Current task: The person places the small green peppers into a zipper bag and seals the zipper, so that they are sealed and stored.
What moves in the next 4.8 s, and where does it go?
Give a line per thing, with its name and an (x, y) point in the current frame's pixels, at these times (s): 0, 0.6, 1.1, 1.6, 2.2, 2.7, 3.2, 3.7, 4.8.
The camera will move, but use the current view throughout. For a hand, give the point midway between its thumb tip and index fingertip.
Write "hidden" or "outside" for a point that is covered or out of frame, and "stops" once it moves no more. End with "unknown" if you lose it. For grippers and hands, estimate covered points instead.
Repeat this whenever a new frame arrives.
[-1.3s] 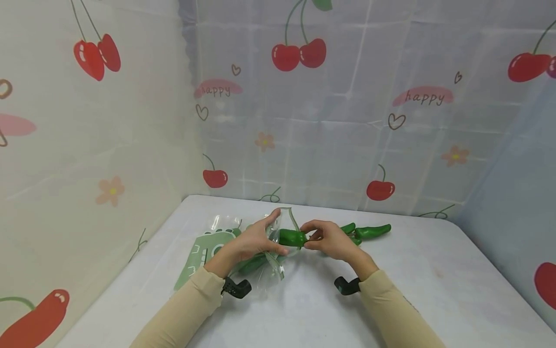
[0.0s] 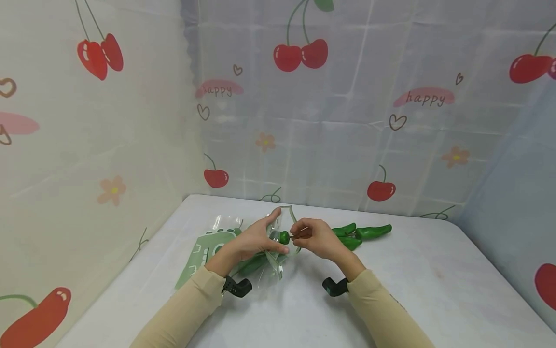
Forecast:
right hand: (295, 239) (292, 238) (291, 238) (286, 238) (290, 238) (304, 237) (327, 238) (340, 239) (343, 250)

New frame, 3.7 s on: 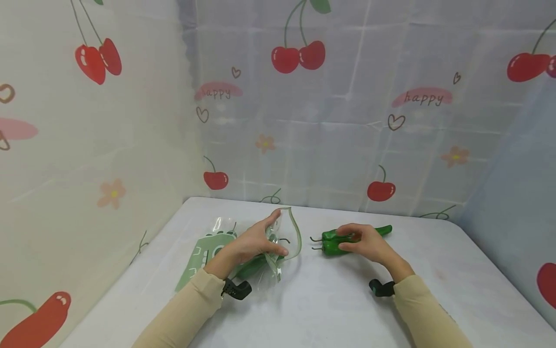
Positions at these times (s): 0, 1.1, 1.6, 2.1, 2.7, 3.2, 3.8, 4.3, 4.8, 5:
small green pepper: (339, 247) (338, 247) (338, 250) (339, 242) (339, 232) (333, 234) (323, 235) (314, 237) (308, 240) (306, 241)
right hand: (340, 240) (343, 250) (345, 254) (344, 244) (343, 233) (336, 235) (328, 237) (321, 240) (316, 243) (314, 244)

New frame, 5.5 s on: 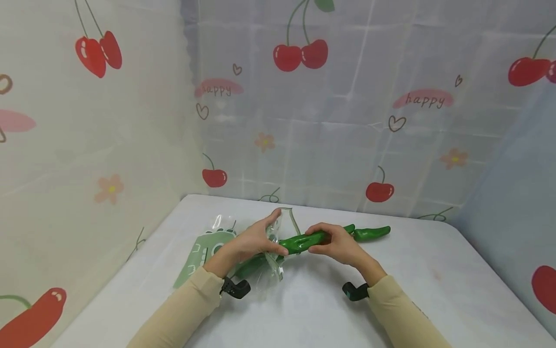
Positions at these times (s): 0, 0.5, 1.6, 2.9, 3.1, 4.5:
small green pepper: (301, 243) (297, 241) (286, 241) (279, 241) (278, 242) (265, 256)
right hand: (309, 243) (306, 241) (302, 239) (293, 240) stops

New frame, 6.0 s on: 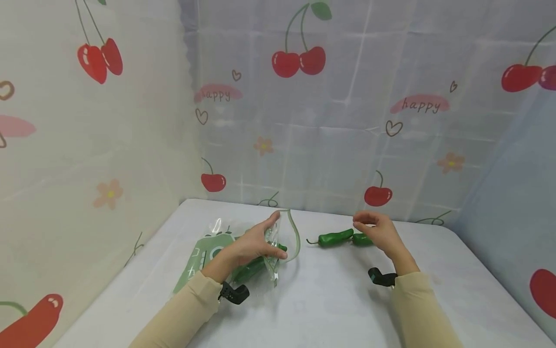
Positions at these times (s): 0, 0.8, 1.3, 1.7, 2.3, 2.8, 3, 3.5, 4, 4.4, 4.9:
right hand: (355, 222) (363, 229) (362, 231) (362, 232) (363, 236) (367, 237) (369, 239) (367, 242) (365, 243) (365, 242) (361, 236)

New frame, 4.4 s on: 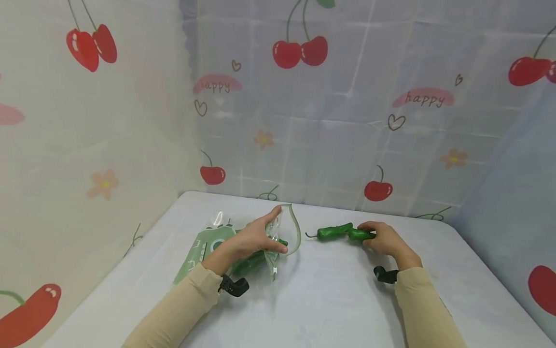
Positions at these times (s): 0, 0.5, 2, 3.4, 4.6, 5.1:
small green pepper: (363, 235) (359, 229) (341, 222) (320, 230) (309, 231) (305, 229)
right hand: (364, 237) (361, 231) (340, 223) (325, 233) (315, 233) (314, 231)

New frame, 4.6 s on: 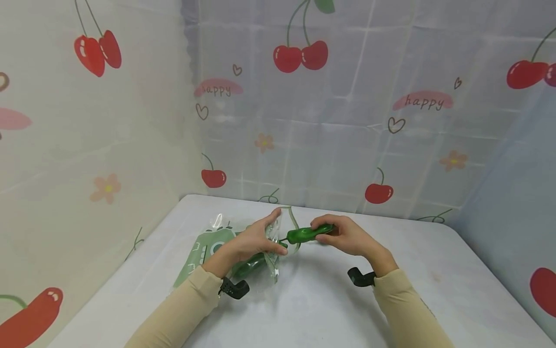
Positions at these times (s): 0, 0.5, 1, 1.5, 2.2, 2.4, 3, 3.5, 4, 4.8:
small green pepper: (310, 233) (306, 232) (303, 232) (298, 233) (291, 233) (289, 233) (285, 236) (281, 237) (277, 237) hidden
right hand: (316, 236) (315, 234) (312, 230) (309, 234) (304, 234) (302, 233) (296, 236) (293, 237) (290, 239) (289, 240)

